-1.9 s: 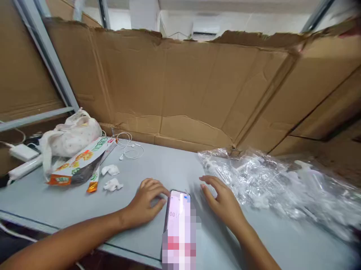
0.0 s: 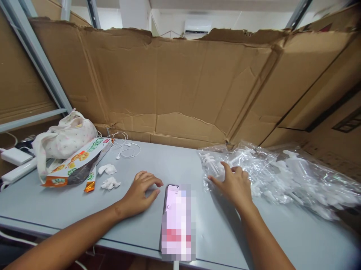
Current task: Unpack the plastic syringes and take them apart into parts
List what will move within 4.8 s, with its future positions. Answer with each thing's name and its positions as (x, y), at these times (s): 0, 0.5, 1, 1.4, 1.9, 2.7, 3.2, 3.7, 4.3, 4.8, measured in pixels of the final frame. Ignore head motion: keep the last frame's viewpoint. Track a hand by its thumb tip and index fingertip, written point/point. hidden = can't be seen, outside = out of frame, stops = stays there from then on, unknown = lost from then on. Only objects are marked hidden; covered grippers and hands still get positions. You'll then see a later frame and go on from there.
clear plastic bag: (212, 167) (214, 169) (217, 161) (210, 160) (191, 189) (208, 163) (201, 163) (199, 159) (188, 155) (189, 158)
clear syringe barrel: (213, 168) (213, 169) (215, 166) (209, 165) (194, 198) (209, 158) (209, 161) (211, 160) (193, 158) (192, 160)
white syringe plunger with cap: (206, 159) (208, 159) (208, 155) (200, 151) (179, 187) (194, 159) (193, 159) (191, 160) (179, 159) (177, 162)
long white syringe nozzle: hidden hidden hidden (223, 190) (220, 214) hidden hidden hidden hidden hidden
left hand: (156, 189)/(162, 188) (158, 190)/(164, 188) (158, 189)/(164, 188) (158, 186)/(163, 183) (162, 181)/(178, 180) (184, 169)/(193, 159) (182, 176)/(188, 174) (163, 164)/(168, 160) (161, 162)/(163, 160) (165, 164)/(169, 158)
right hand: (212, 174)/(223, 163) (225, 169)/(230, 171) (230, 165)/(228, 168) (224, 161)/(225, 166) (200, 179)/(203, 186) (216, 164)/(207, 161) (209, 166)/(210, 168) (207, 167)/(211, 167) (199, 156)/(201, 159) (197, 161)/(197, 164)

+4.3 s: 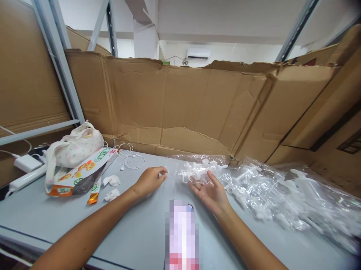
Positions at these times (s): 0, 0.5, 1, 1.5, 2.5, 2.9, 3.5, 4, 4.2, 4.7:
clear plastic bag: (199, 170) (198, 172) (202, 173) (205, 172) (206, 168) (206, 172) (207, 173) (210, 170) (213, 168) (214, 162)
clear syringe barrel: (199, 173) (198, 174) (201, 175) (201, 175) (197, 164) (174, 159) (162, 167) (167, 168) (164, 167) (164, 167)
white syringe plunger with cap: (184, 173) (182, 176) (185, 180) (185, 172) (176, 161) (155, 160) (147, 173) (159, 173) (148, 178) (148, 178)
bunch of small white nozzle tips: hidden hidden hidden hidden hidden (187, 173) (184, 176) (186, 178) (186, 178) (185, 181)
long white syringe nozzle: hidden hidden hidden hidden (217, 168) (188, 159) (172, 163) stops
left hand: (166, 176)/(168, 173) (171, 177)/(175, 171) (183, 182)/(186, 176) (185, 175)/(189, 168) (160, 158)/(159, 156) (140, 161)/(139, 159) (136, 177)/(137, 176) (158, 189)/(165, 184) (180, 185)/(178, 172) (182, 183)/(182, 171)
right hand: (205, 171)/(207, 175) (202, 176)/(203, 179) (205, 176)/(204, 178) (210, 175)/(207, 177) (220, 171)/(213, 169) (217, 173)/(212, 170) (218, 172)/(215, 172) (219, 170)/(216, 167) (216, 171)/(217, 163) (208, 178)/(217, 162)

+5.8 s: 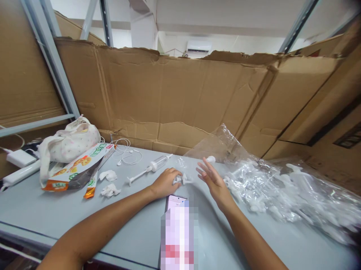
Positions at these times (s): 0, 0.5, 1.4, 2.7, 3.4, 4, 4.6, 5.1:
clear plastic bag: (210, 151) (212, 151) (211, 150) (222, 149) (229, 149) (194, 154) (183, 156) (185, 152)
bunch of small white nozzle tips: (182, 179) (182, 179) (179, 185) (181, 187) (177, 188) stops
left hand: (181, 184)/(184, 177) (183, 183)/(184, 167) (182, 167)/(178, 168) (187, 190)/(191, 191) (175, 166)/(173, 154) (171, 170)/(167, 157) (174, 176)/(171, 173) (172, 171)/(173, 170)
right hand: (202, 172)/(203, 160) (204, 171)/(203, 159) (199, 174)/(199, 160) (215, 167)/(210, 159) (223, 166)/(214, 156) (202, 181)/(190, 168) (189, 181)/(186, 179) (195, 177)/(188, 178)

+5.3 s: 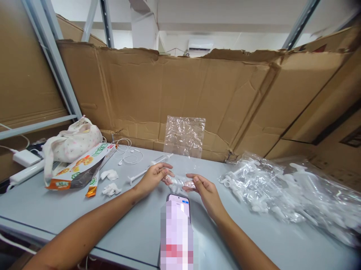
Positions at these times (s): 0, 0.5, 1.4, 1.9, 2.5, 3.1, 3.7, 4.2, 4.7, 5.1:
clear plastic bag: (184, 151) (150, 144) (146, 148) (152, 170) (152, 164) (148, 163) stops
clear syringe barrel: (161, 159) (161, 159) (194, 154) (202, 168) (203, 175) (189, 206) (195, 195) (191, 192) (197, 185) (203, 181)
white syringe plunger with cap: (142, 173) (142, 173) (181, 139) (199, 151) (203, 157) (171, 173) (182, 173) (165, 137) (171, 150) (173, 154)
long white syringe nozzle: (170, 155) (170, 155) (190, 173) (204, 186) (201, 196) (199, 237) (203, 218) (200, 220) (202, 213) (205, 207)
left hand: (172, 169)/(172, 168) (142, 153)/(141, 148) (134, 162)/(133, 153) (143, 176)/(150, 165) (159, 181)/(162, 170) (200, 183)/(197, 177) (191, 160)/(191, 156) (160, 119)/(162, 115) (168, 153)/(178, 147) (176, 167)/(182, 168)
right hand: (194, 176)/(186, 176) (171, 177)/(164, 168) (190, 157)/(191, 147) (200, 168)/(202, 159) (205, 173)/(202, 166) (194, 189)/(183, 216) (193, 191)/(187, 195) (190, 191)/(184, 192) (196, 182)/(190, 183) (201, 177)/(195, 178)

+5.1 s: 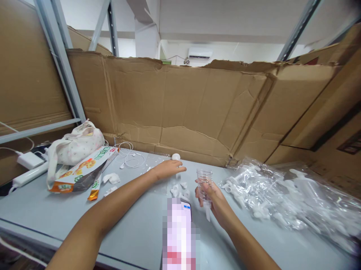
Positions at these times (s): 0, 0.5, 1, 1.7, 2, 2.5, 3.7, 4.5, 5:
clear syringe barrel: (205, 186) (208, 166) (196, 157) (211, 155) (218, 159) (206, 148) (198, 152) (212, 145) (204, 149)
long white syringe nozzle: (208, 212) (208, 183) (189, 170) (201, 172) (196, 165) hidden hidden (194, 157) (188, 163)
left hand: (177, 171)/(184, 172) (173, 168)/(178, 171) (184, 165)/(186, 162) (204, 172)/(197, 184) (201, 170)/(198, 170) (205, 164)/(202, 155) (201, 162)/(198, 165) (207, 162)/(201, 156) (206, 174)/(197, 171)
right hand: (203, 182)/(197, 182) (203, 170)/(207, 165) (190, 160)/(197, 156) (207, 156)/(203, 157) (203, 160)/(206, 155) (188, 155)/(196, 146) (181, 163)/(190, 147) (207, 150)/(203, 142) (196, 160)/(194, 145)

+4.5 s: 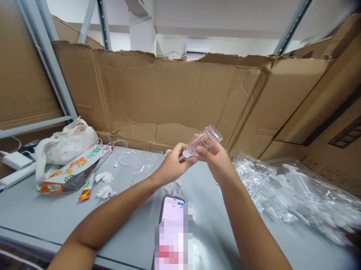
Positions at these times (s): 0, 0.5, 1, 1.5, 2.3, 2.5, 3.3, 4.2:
clear syringe barrel: (204, 141) (195, 146) (208, 139) (205, 147) (195, 147) (215, 139) (192, 152) (178, 159)
long white syringe nozzle: (186, 154) (180, 160) (187, 149) (182, 159) (174, 160) (180, 178) (169, 185) hidden
left hand: (199, 159)/(193, 153) (198, 171)/(190, 169) (190, 148)/(189, 160) (182, 152)/(173, 166) (174, 156)/(170, 171) (182, 171)/(176, 185) (171, 179)/(168, 178) (159, 184)/(163, 178)
right hand: (198, 147)/(195, 138) (187, 157)/(186, 141) (205, 143)/(201, 138) (208, 155)/(200, 138) (196, 153)/(193, 141) (215, 143)/(213, 133) (190, 154)/(190, 147) (180, 168)/(183, 154)

